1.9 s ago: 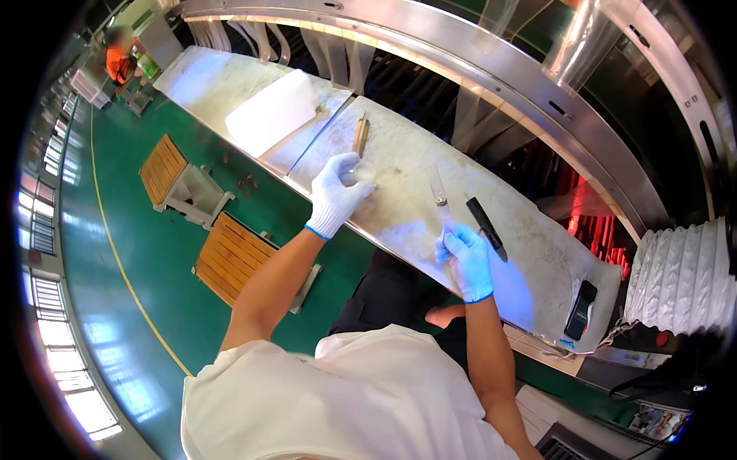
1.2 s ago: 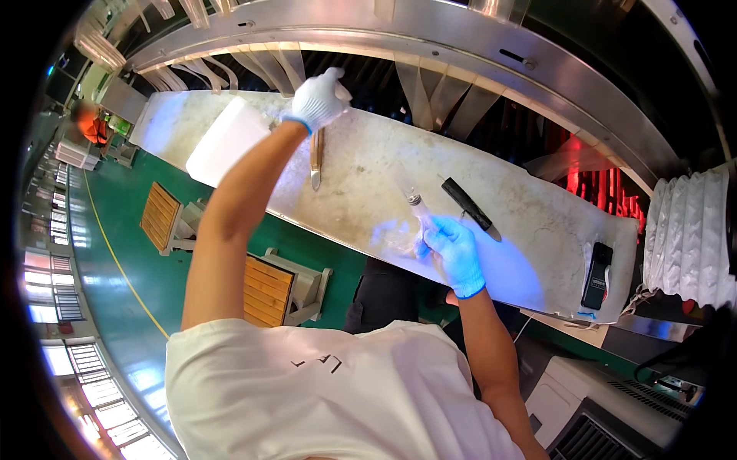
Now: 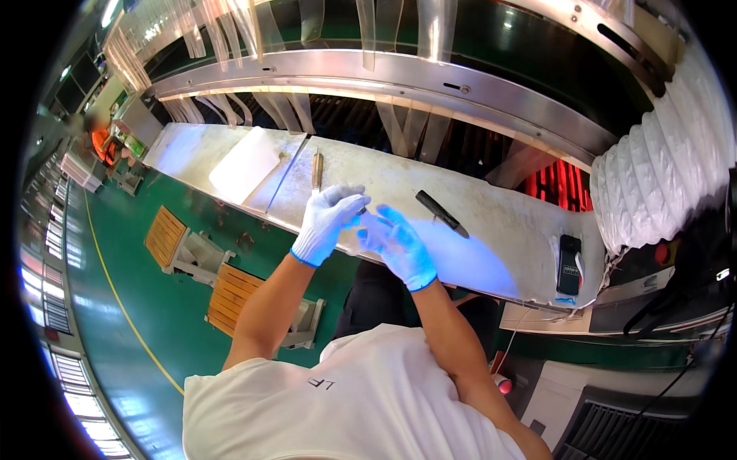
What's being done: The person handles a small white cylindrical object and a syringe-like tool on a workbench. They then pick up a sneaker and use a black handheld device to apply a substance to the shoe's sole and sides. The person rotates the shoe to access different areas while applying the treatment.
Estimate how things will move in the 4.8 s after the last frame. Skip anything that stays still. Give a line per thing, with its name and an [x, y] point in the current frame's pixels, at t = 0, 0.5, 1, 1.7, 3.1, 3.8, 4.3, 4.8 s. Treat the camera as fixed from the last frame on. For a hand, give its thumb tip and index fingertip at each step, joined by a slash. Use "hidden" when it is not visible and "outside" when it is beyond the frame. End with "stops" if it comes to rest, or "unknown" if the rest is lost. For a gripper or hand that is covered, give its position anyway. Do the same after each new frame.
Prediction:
clear plastic syringe: [371, 219] [376, 230] hidden hidden [440, 260] [438, 261] [442, 260] [444, 262]
left hand: [363, 197]/[364, 193] [371, 213]/[372, 203] [386, 224]/[384, 215] [394, 231]/[391, 219] [402, 228]/[409, 227] [402, 230]/[410, 230] [405, 231]/[410, 233] [415, 240]/[417, 240]
right hand: [399, 227]/[378, 208] [407, 220]/[384, 223] [397, 216]/[391, 230] [394, 216]/[370, 212] [439, 281]/[440, 271] [435, 279]/[437, 268] [433, 279]/[442, 267] [433, 281]/[446, 271]

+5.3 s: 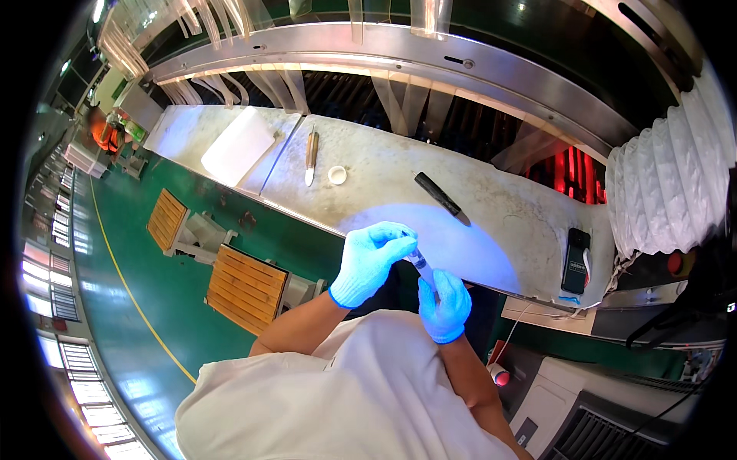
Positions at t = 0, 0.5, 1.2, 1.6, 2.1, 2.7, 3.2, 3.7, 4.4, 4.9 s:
small white bottle cap: [337, 175] [337, 175] [337, 175] [337, 175] [337, 175] [337, 175] [337, 175] [341, 175] [306, 225] [308, 236]
clear plastic syringe: [421, 266] [420, 273] [431, 271] [513, 235] [516, 229] [525, 238] [525, 238] [525, 238] hidden hidden
white plastic bottle: [238, 147] [238, 147] [238, 147] [238, 147] [238, 147] [248, 148] [211, 169] [262, 246] [287, 250] [294, 259]
left hand: [410, 244]/[413, 243] [408, 250]/[411, 246] [417, 239]/[423, 240] [342, 197]/[336, 185] [286, 151]/[276, 134] [236, 156]/[229, 136] [208, 187]/[194, 176] [266, 266]/[245, 255] [281, 277]/[262, 251] [285, 287]/[262, 260]
right hand: [421, 280]/[436, 272] [414, 292]/[422, 275] [420, 281]/[419, 277] [516, 246]/[528, 239] [534, 242]/[553, 240] [531, 256]/[546, 250] [517, 243]/[537, 235] [339, 186]/[350, 167] [318, 237]/[308, 214] [324, 244]/[312, 223]

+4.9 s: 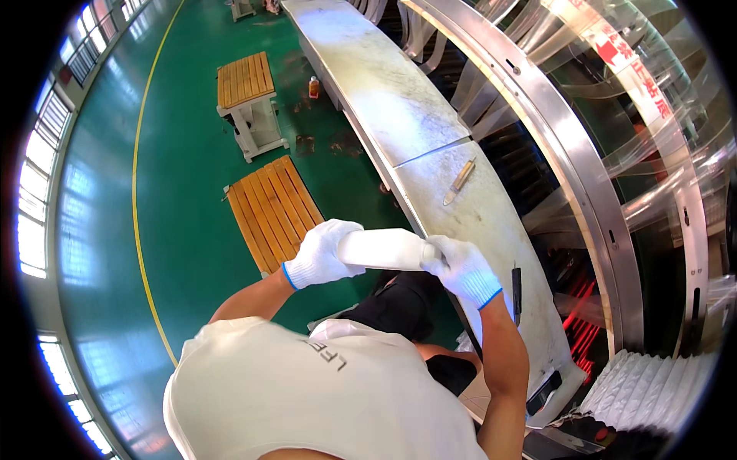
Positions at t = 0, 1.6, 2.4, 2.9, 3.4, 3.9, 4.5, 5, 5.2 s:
small white bottle cap: [432, 254] [422, 275] [417, 284] [412, 288] [403, 262] [393, 236] hidden hidden hidden
white plastic bottle: [382, 250] [378, 267] [375, 277] [372, 279] [377, 269] [385, 249] hidden hidden hidden
left hand: [359, 268]/[359, 229] [355, 279]/[359, 250] [354, 289]/[358, 264] [350, 292]/[354, 264] [365, 280]/[359, 254] [378, 257]/[371, 241] [384, 218]/[374, 216] [374, 225]/[366, 223] [374, 229]/[368, 227]
right hand: [428, 265]/[428, 238] [419, 275]/[421, 264] [415, 285]/[417, 279] [410, 294]/[414, 282] [395, 267]/[409, 250] [413, 240]/[423, 221] [450, 240]/[462, 226] [448, 243]/[458, 230] [446, 238]/[457, 221]

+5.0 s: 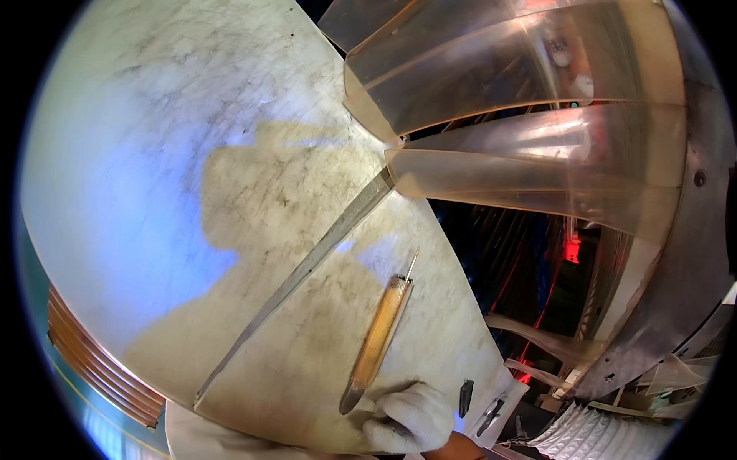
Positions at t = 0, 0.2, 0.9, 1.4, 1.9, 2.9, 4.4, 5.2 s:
clear plastic syringe: hidden hidden [500, 437] [484, 412] outside outside outside outside
black-handled knife: [465, 398] [465, 398] [465, 398] [465, 398] [465, 398] [452, 400] [372, 434] [368, 429]
left hand: [223, 235]/[212, 232] [225, 248]/[216, 243] [273, 403]/[268, 391] [404, 451]/[406, 436] [410, 438]/[407, 418] [349, 447]/[350, 436] [350, 435]/[354, 438] [351, 434]/[352, 437]
right hand: [360, 422]/[374, 404] [354, 417]/[371, 397] [433, 433]/[446, 427] [469, 402]/[480, 397] [404, 454]/[418, 442] [437, 405]/[460, 388] [381, 443]/[384, 428] [377, 441]/[382, 424]

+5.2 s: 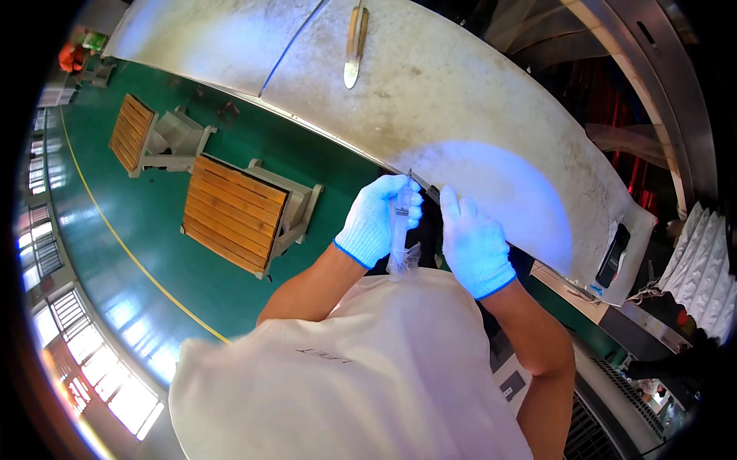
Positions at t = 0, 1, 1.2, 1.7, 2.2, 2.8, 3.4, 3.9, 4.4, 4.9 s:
clear plastic syringe: [400, 224] [404, 228] [404, 229] [405, 228] [399, 255] [457, 241] [471, 257] [468, 266] [474, 265] [468, 266]
black-handled knife: [434, 193] [437, 197] [437, 195] [429, 194] [504, 161] [507, 175] stops
left hand: [403, 178]/[409, 188] [402, 181]/[411, 190] [402, 181]/[412, 190] [402, 183]/[412, 193] [397, 206]/[411, 211] [446, 223]/[447, 214] [460, 242]/[461, 235] [455, 239]/[459, 232] [456, 251]/[462, 236] [457, 247]/[459, 239]
right hand: [452, 221]/[448, 187] [461, 232]/[444, 188] [463, 225]/[443, 185] [448, 225]/[440, 188] [497, 183]/[513, 152] [441, 251]/[460, 214] [467, 264]/[485, 241] [461, 281]/[457, 253] [462, 274]/[469, 246] [461, 272]/[477, 247]

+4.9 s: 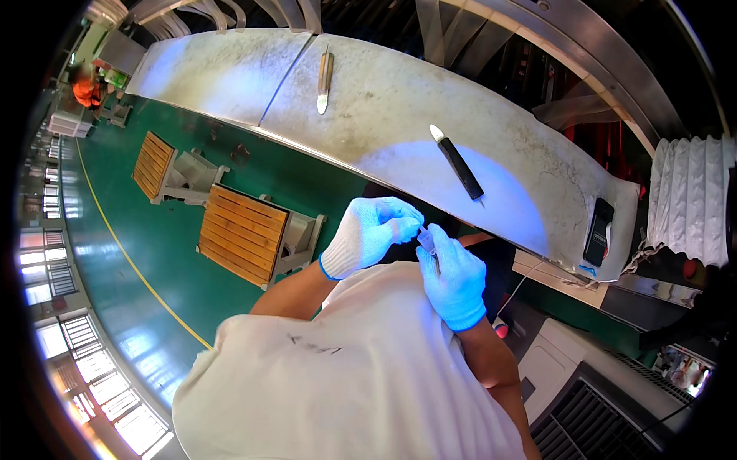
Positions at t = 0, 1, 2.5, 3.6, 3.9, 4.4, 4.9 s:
clear plastic syringe: [427, 243] [428, 257] [355, 214] [334, 219] [332, 221] stops
black-handled knife: [458, 164] [458, 164] [442, 162] [351, 156] stops
left hand: [411, 223]/[416, 219] [393, 215]/[397, 214] [358, 185]/[357, 172] [340, 174]/[338, 168] stops
right hand: [424, 251]/[433, 225] [422, 254]/[411, 241] [449, 179]/[454, 161] [393, 180]/[361, 158] stops

